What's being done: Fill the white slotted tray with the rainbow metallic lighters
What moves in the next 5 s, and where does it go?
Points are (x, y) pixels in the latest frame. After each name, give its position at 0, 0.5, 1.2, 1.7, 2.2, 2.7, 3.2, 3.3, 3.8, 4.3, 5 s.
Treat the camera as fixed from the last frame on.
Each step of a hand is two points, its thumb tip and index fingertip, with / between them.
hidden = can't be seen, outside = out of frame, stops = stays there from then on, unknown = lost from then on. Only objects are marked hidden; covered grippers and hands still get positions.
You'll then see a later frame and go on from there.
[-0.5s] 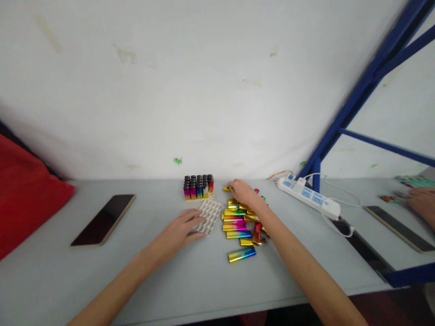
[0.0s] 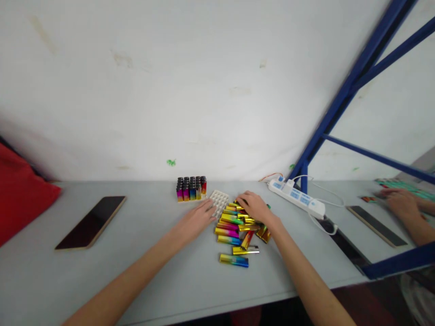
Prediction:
white slotted tray: (217, 204) (226, 192) (224, 188) stops
white slotted tray: (192, 199) (192, 199) (189, 203) (195, 205) (199, 207) (198, 208) (197, 210) (195, 211) (193, 212) (190, 207) (181, 195)
bunch of rainbow metallic lighters: (191, 187) (191, 187) (187, 190) (206, 203) (211, 213) (209, 214) (208, 214) (207, 214) (204, 218) stops
left hand: (216, 217)/(219, 215) (220, 201)/(224, 193) (192, 217)/(175, 195) (208, 220)/(198, 189) (209, 227)/(200, 190) (209, 229)/(199, 188) (208, 229)/(201, 192) (206, 229)/(201, 193) (201, 231)/(201, 197) (201, 227)/(198, 196) (183, 205)/(177, 193)
right hand: (238, 199)/(236, 202) (238, 195)/(235, 195) (172, 191)/(188, 178) (201, 188)/(208, 185) (207, 195)/(209, 197) (201, 203)/(202, 204) (206, 202)/(206, 202) (208, 201)/(209, 202) (201, 208)/(204, 206) (193, 215)/(194, 211) (224, 186)/(231, 182)

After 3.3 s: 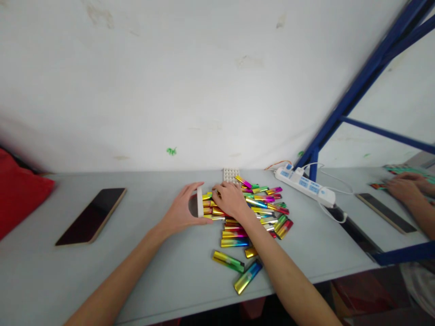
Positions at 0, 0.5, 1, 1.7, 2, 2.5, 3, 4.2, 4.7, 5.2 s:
white slotted tray: (231, 177) (231, 177) (231, 177) (231, 176) (229, 176) (229, 163) (254, 174) (222, 190) (197, 237) (205, 246)
white slotted tray: (200, 202) (198, 203) (195, 199) (183, 185) (182, 180) stops
left hand: (213, 220)/(205, 183) (208, 223)/(205, 187) (208, 218)/(202, 186) (186, 195)/(180, 184) (188, 188)/(185, 179) (240, 298)/(252, 262) (248, 251)/(258, 233) (120, 206)/(101, 200) (124, 205)/(100, 191) (190, 267)/(190, 223)
right hand: (213, 191)/(214, 192) (206, 199)/(209, 196) (199, 206)/(199, 202) (229, 175)/(236, 171) (222, 180)/(231, 169) (224, 165)/(234, 155) (249, 177)/(257, 160) (219, 206)/(227, 179) (205, 255)/(190, 220) (243, 249)/(235, 234)

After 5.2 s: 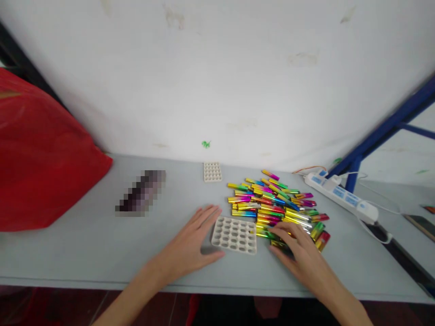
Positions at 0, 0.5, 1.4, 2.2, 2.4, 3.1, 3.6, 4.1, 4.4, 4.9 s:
white slotted tray: (235, 235) (222, 240) (245, 223) (244, 223) (244, 223) (244, 223) (243, 224) (242, 223) (242, 226) (245, 220)
blue and gold metallic lighter: hidden hidden (264, 182) (259, 192) (258, 193) (248, 190) (234, 204) (230, 204) stops
left hand: (219, 251)/(222, 211) (209, 255)/(217, 219) (238, 240)/(236, 213) (230, 237)/(232, 212) (229, 236)/(232, 212) (227, 237)/(229, 212) (230, 240)/(229, 213) (228, 241)/(224, 215) (227, 247)/(223, 218) (231, 235)/(226, 212)
right hand: (271, 245)/(264, 229) (277, 241)/(272, 235) (255, 177)/(259, 181) (259, 177)/(257, 199) (255, 181)/(257, 200) (247, 190)/(241, 192) (233, 205)/(231, 200) (246, 202)/(244, 200) (247, 200)/(245, 200) (256, 178)/(255, 185)

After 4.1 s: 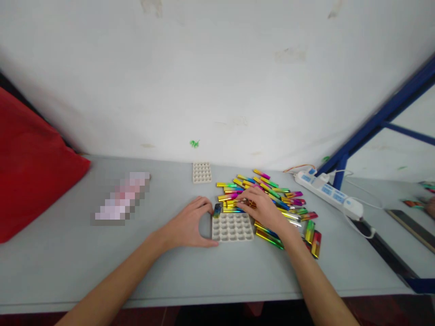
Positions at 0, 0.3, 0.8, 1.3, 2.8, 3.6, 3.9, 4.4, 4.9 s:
silver and gold metallic lighter: hidden hidden (248, 186) (250, 193) (224, 210) (220, 211) stops
left hand: (217, 246)/(214, 219) (217, 252)/(212, 222) (221, 239)/(216, 215) (220, 238)/(216, 215) (220, 240)/(217, 215) (220, 239)/(217, 215) (221, 241)/(217, 215) (218, 240)/(215, 213) (218, 237)/(214, 214)
right hand: (236, 204)/(234, 202) (237, 201)/(235, 201) (246, 180)/(245, 186) (250, 175)/(245, 196) (220, 212)/(222, 211) (250, 189)/(248, 185) (252, 187)/(250, 187) (248, 183)/(249, 186) (245, 180)/(242, 195)

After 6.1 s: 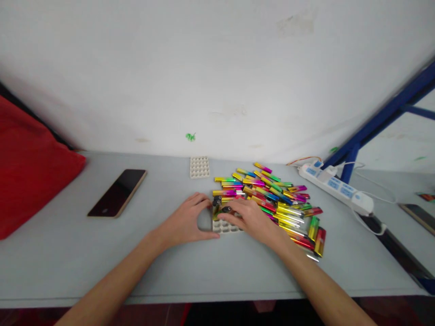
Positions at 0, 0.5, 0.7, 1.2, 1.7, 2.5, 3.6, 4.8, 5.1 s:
pink and gold metallic lighter: hidden hidden (222, 193) (223, 190) (256, 179) (245, 189) (218, 219) stops
magenta and gold metallic lighter: (263, 168) (263, 168) (263, 168) (263, 168) (263, 168) (263, 168) (263, 168) (267, 168) (247, 189)
right hand: (217, 217)/(225, 219) (211, 223)/(227, 225) (234, 195)/(237, 203) (230, 193)/(228, 189) (256, 168)/(250, 175) (244, 182)/(243, 192) (213, 225)/(223, 222) (263, 164)/(265, 169) (246, 180)/(242, 190)

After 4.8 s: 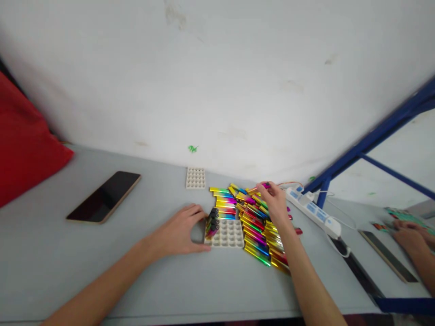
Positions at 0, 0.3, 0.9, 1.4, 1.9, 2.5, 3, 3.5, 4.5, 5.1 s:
white slotted tray: (225, 234) (224, 233) (224, 232) (224, 234) (223, 235) (223, 229) (214, 229) (182, 213) (222, 211) (220, 220)
blue and gold metallic lighter: (214, 212) (214, 212) (214, 212) (214, 212) (214, 212) (214, 212) (210, 201) (164, 197) (210, 194) (209, 199)
silver and gold metallic lighter: (213, 217) (213, 217) (213, 217) (213, 217) (213, 217) (213, 217) (207, 207) (164, 204) (210, 199) (208, 205)
green and gold metallic lighter: (211, 224) (211, 224) (211, 224) (211, 224) (211, 224) (211, 224) (205, 213) (164, 209) (210, 205) (207, 211)
pink and gold metallic lighter: (211, 231) (211, 231) (211, 231) (211, 231) (211, 231) (211, 231) (204, 220) (163, 216) (210, 211) (206, 217)
magenta and gold metallic lighter: (261, 187) (244, 206) (245, 209) (236, 223) (215, 235) (211, 236) (202, 227) (161, 221) (210, 217) (205, 223)
blue and gold metallic lighter: hidden hidden hidden hidden hidden hidden hidden (260, 213) (248, 196) (243, 201)
left hand: (209, 250)/(209, 223) (208, 249)/(206, 224) (206, 245)/(206, 224) (208, 246)/(207, 224) (210, 248)/(207, 224) (209, 246)/(205, 227) (196, 236)/(197, 215) (168, 226)/(159, 212) (211, 220)/(203, 209) (206, 228)/(203, 211)
right hand: (258, 184)/(259, 189) (245, 197)/(238, 206) (237, 202)/(239, 216) (230, 217)/(235, 226) (211, 242)/(216, 236) (206, 241)/(217, 237) (260, 200)/(259, 196) (256, 211)/(254, 208) (250, 183)/(240, 196) (244, 185)/(233, 202)

